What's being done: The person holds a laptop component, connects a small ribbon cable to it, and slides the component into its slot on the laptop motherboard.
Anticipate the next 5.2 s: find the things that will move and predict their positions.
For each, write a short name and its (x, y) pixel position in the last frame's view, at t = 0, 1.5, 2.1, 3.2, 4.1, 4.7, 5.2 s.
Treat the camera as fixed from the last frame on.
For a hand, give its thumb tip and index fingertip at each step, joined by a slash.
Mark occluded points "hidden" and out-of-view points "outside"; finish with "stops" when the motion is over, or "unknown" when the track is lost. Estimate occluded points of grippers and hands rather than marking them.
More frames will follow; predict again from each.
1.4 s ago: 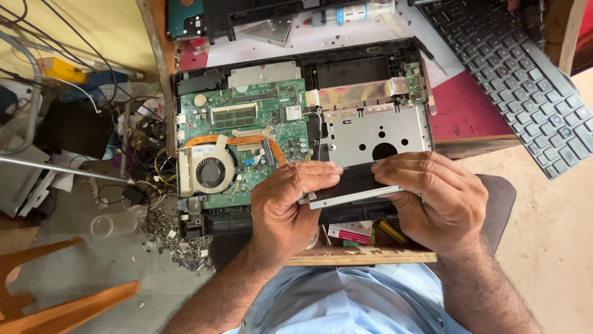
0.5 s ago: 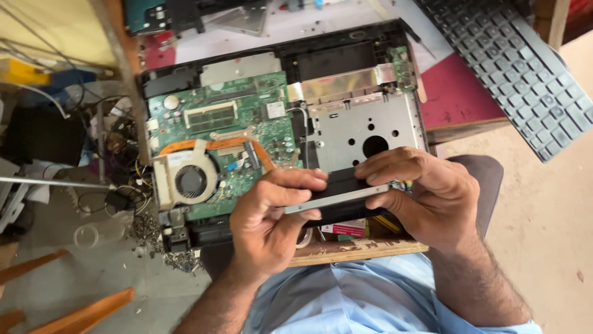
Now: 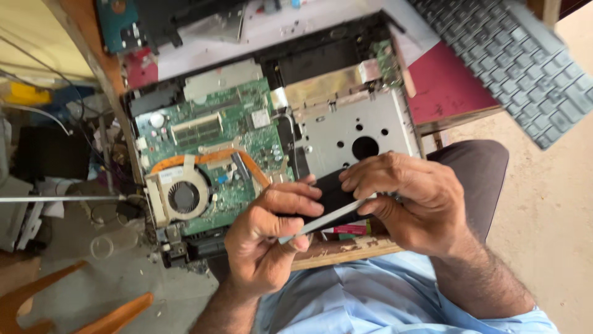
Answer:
black 2.5-inch drive in metal bracket: (329, 206) (255, 232) (254, 237) (256, 238) (255, 243) (257, 240) (302, 218)
left hand: (307, 240)/(295, 228) (274, 227)/(264, 209) (273, 234)/(259, 214) (272, 237)/(259, 219) (269, 246)/(255, 222) (271, 241)/(255, 222) (312, 224)/(302, 201)
right hand: (352, 207)/(362, 196) (417, 32)/(410, 29) (406, 17)/(395, 2) (368, 10)/outside (364, 12)/(365, 5) outside (362, 169)/(366, 169)

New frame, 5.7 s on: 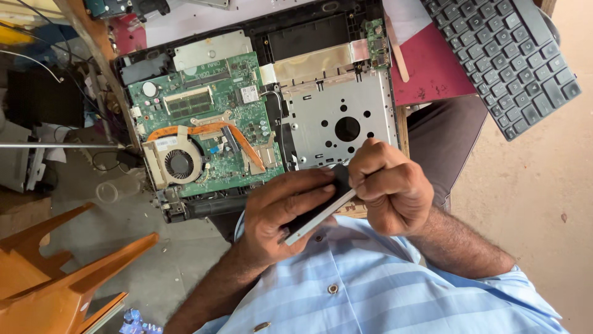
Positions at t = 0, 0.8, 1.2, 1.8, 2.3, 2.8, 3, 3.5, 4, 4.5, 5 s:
black 2.5-inch drive in metal bracket: (318, 208) (324, 199) (308, 231) (273, 234) (264, 229) (261, 231) (259, 234) (257, 241) (257, 250) (252, 250) (269, 256)
left hand: (339, 226)/(333, 187) (335, 200)/(310, 166) (317, 233)/(296, 202) (270, 241)/(267, 220) (252, 234)/(244, 219) (263, 248)/(254, 225) (252, 254)/(246, 235) (245, 251)/(243, 235) (265, 260)/(263, 236) (266, 259)/(263, 240) (281, 265)/(275, 251)
right hand: (359, 184)/(369, 189) (403, 144)/(408, 150) (353, 197)/(357, 200) (346, 216)/(343, 226) (314, 237)/(313, 232) (320, 212)/(314, 221) (317, 214)/(314, 222) (312, 237)/(306, 239) (281, 259)/(273, 250) (281, 257)/(272, 249) (292, 258)/(287, 250)

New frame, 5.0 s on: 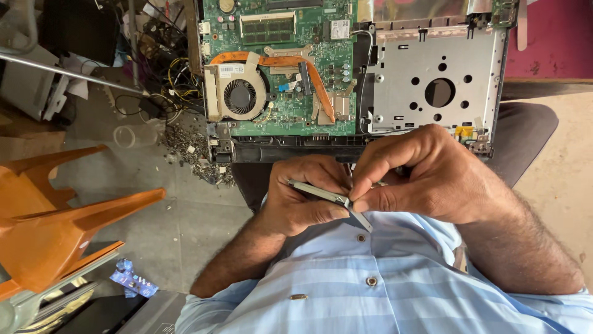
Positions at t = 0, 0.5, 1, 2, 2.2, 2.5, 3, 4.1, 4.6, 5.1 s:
black 2.5-inch drive in metal bracket: (334, 200) (336, 205) (328, 198) (327, 199) (330, 198) (344, 199) (351, 200) (342, 203) (339, 199) (326, 207)
left hand: (343, 214)/(338, 198) (346, 217)/(341, 203) (334, 186)/(323, 171) (332, 191)/(328, 174) (334, 193)/(330, 179) (346, 200)/(342, 187) (358, 197)/(350, 189) (334, 182)/(337, 167) (338, 178)/(341, 164) (328, 192)/(327, 167)
right hand: (364, 204)/(358, 196) (364, 207)/(359, 199) (349, 185)/(354, 174) (353, 191)/(351, 179) (359, 191)/(356, 179) (373, 195)/(364, 181) (370, 191)/(365, 179) (357, 187)/(352, 172) (358, 188)/(351, 171) (345, 212)/(334, 178)

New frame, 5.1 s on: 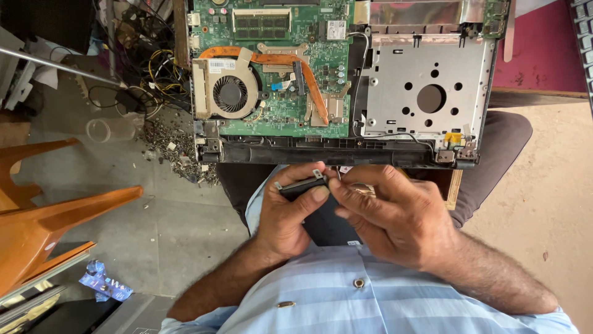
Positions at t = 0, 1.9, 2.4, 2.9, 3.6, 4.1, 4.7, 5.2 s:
black 2.5-inch drive in metal bracket: (320, 209) (274, 215) (281, 222) (294, 225) (357, 214) (365, 207) stops
left hand: (320, 194)/(319, 168) (267, 209)/(262, 190) (275, 217)/(270, 194) (291, 234)/(286, 213) (346, 227)/(332, 214) (365, 213)/(365, 201) (360, 206)/(356, 197) (355, 218)/(356, 213)

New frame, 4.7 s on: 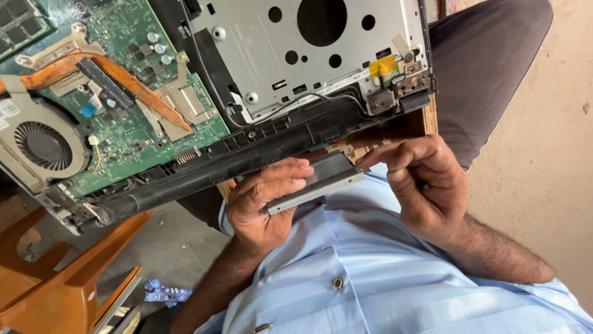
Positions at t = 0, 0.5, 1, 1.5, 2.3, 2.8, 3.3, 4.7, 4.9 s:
black 2.5-inch drive in metal bracket: (315, 184) (320, 185) (320, 181) (327, 181) (318, 205) (333, 209) (326, 211) (349, 213) (352, 214)
small black screwdriver: hidden (431, 175) hidden hidden hidden hidden (409, 223) (412, 215) (417, 217)
left hand: (309, 189)/(297, 182) (309, 205)/(307, 199) (321, 205)/(313, 206) (301, 207)/(301, 157) (311, 198)/(305, 193) (328, 209)/(314, 199) (340, 218)/(319, 215) (352, 231)/(335, 225) (352, 230)/(336, 224)
right hand: (394, 167)/(399, 165) (398, 159)/(401, 158) (362, 161)/(365, 161) (375, 160)/(369, 162) (353, 222)/(344, 211) (365, 207)/(359, 213) (384, 193)/(392, 204) (390, 207)/(404, 197) (394, 200)/(404, 198)

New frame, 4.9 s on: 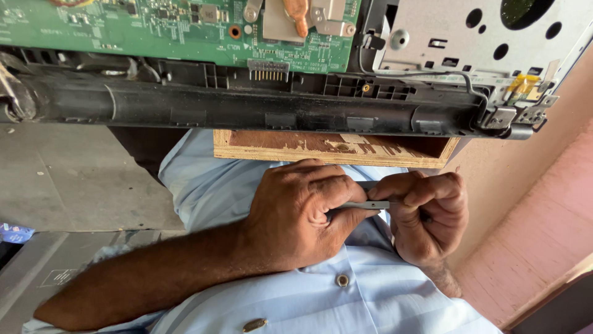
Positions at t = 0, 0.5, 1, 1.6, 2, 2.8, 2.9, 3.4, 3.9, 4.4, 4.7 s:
black 2.5-inch drive in metal bracket: (363, 199) (374, 213) (369, 213) (370, 212) (371, 210) hidden hidden hidden (355, 189) (369, 129) (381, 140)
small black screwdriver: (426, 216) (439, 245) (433, 243) (441, 215) (442, 211) (444, 197) (447, 195) (436, 194) (497, 236) (447, 164) hidden
left hand: (370, 217)/(355, 206) (362, 222)/(354, 215) (353, 217)/(356, 210) (355, 212)/(353, 208) (352, 212)/(350, 206) (351, 211)/(357, 201) (354, 212)/(360, 201) (366, 226)/(350, 216) (372, 255)/(360, 245) (363, 167)/(349, 167) (353, 149)/(346, 151)
right hand: (405, 196)/(417, 195) (388, 211)/(390, 207) (384, 211)/(380, 209) (391, 207)/(386, 202) (394, 205)/(387, 199) (395, 207)/(390, 191) (399, 208)/(391, 189) (392, 212)/(392, 204) (433, 229)/(419, 209) (390, 155)/(391, 140) (415, 140)/(419, 133)

